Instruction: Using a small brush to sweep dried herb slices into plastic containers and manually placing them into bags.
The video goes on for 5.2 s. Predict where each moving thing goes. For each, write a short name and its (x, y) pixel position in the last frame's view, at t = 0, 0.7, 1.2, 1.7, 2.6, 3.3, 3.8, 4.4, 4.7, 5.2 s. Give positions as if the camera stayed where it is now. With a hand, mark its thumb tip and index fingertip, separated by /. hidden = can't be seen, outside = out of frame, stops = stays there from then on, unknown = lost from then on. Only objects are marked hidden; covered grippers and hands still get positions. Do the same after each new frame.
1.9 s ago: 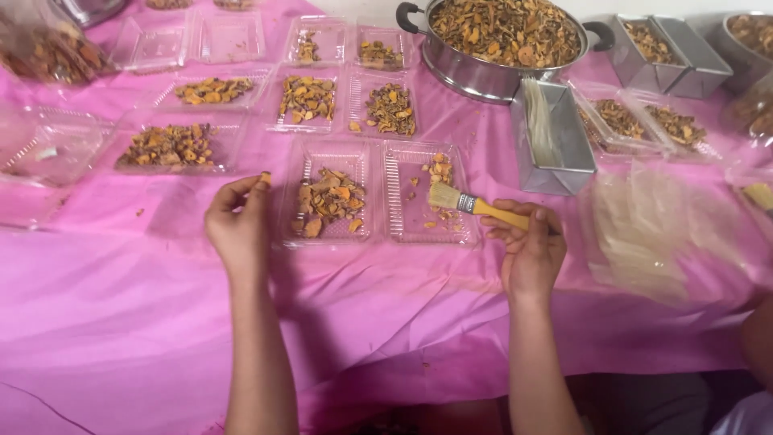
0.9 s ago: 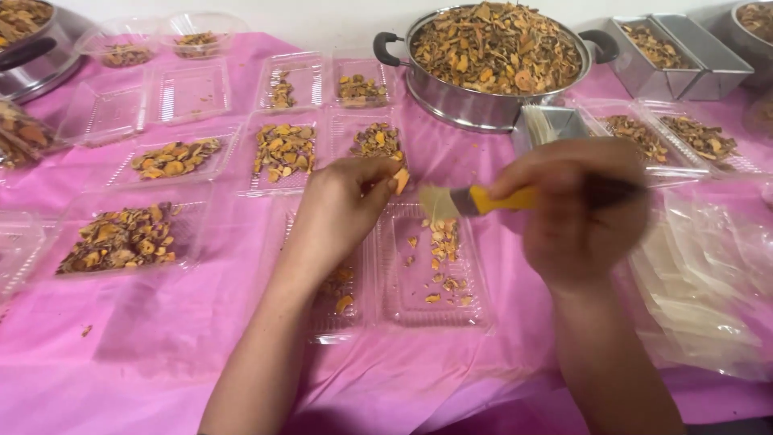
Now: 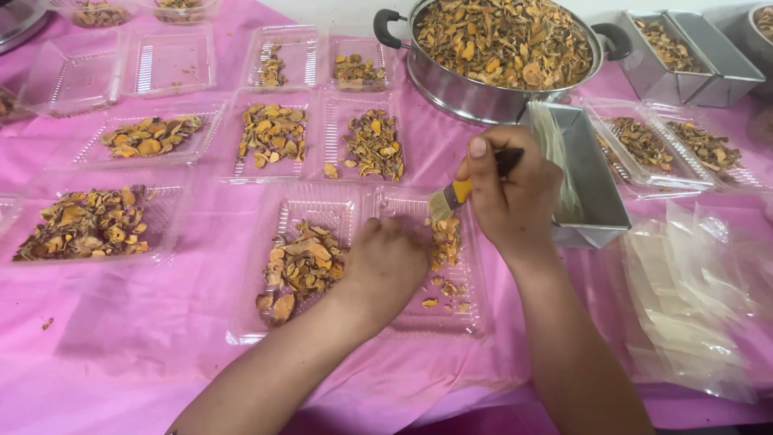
small yellow-handled brush: (469, 187) (500, 188) (484, 191) (466, 184) (480, 175) (467, 183) (483, 245) (532, 255) (473, 271) (498, 299)
left hand: (410, 251)/(413, 251) (375, 193)/(386, 155) (358, 188)/(367, 179) (363, 258)/(366, 239) (426, 196)/(427, 183) (389, 206)/(397, 199) (391, 205)/(403, 203) (380, 207)/(403, 196) (385, 208)/(402, 181) (356, 221)/(357, 210)
right hand: (483, 132)/(475, 157) (570, 174)/(522, 174) (519, 150)/(504, 159) (489, 132)/(478, 153) (514, 121)/(500, 140) (475, 139)/(486, 149) (526, 259)/(489, 251) (592, 331)/(581, 298) (515, 308)/(501, 300) (559, 331)/(540, 320)

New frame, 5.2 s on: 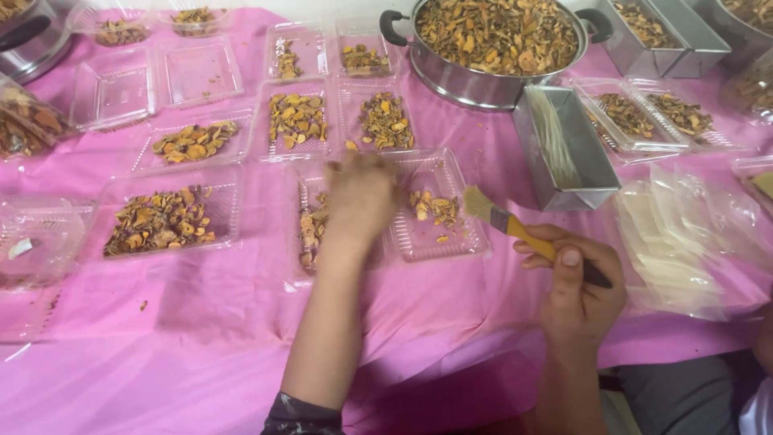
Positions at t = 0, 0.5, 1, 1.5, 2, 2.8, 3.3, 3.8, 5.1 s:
small yellow-handled brush: (527, 234) (526, 230) (484, 224) (512, 229) (504, 225) (514, 235) (487, 223) (515, 216) (500, 218)
left hand: (392, 195)/(391, 186) (421, 199)/(421, 198) (391, 177)/(395, 175) (425, 214)/(428, 210) (426, 184)/(433, 145) (414, 205)/(414, 201) (419, 167)/(423, 167) (371, 184)/(371, 177) (433, 166)/(435, 165)
right hand: (575, 249)/(560, 247) (571, 250)/(554, 245) (506, 222)/(492, 220) (552, 238)/(536, 237) (534, 241)/(518, 238) (557, 251)/(544, 247) (516, 239)/(505, 235) (565, 222)/(549, 221) (538, 222)/(519, 220)

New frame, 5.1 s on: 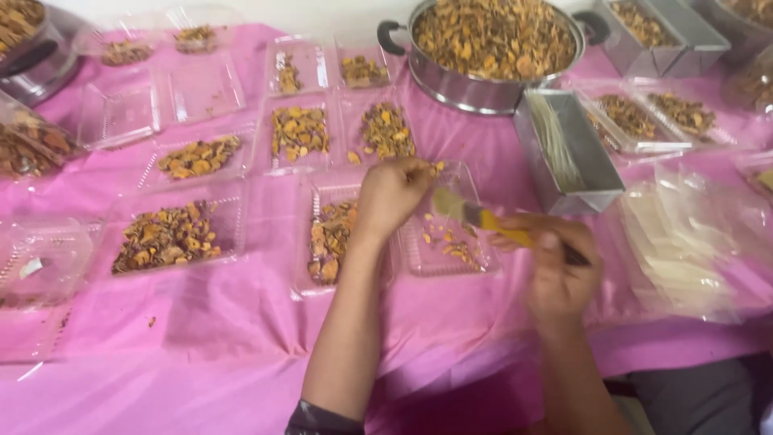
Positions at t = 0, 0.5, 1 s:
small yellow-handled brush: (500, 225) (509, 223) (531, 224)
left hand: (431, 172)/(434, 171) (383, 207)/(371, 187) (444, 193)/(441, 192)
right hand: (538, 228)/(519, 226) (555, 235)/(538, 233) (568, 246)/(551, 241)

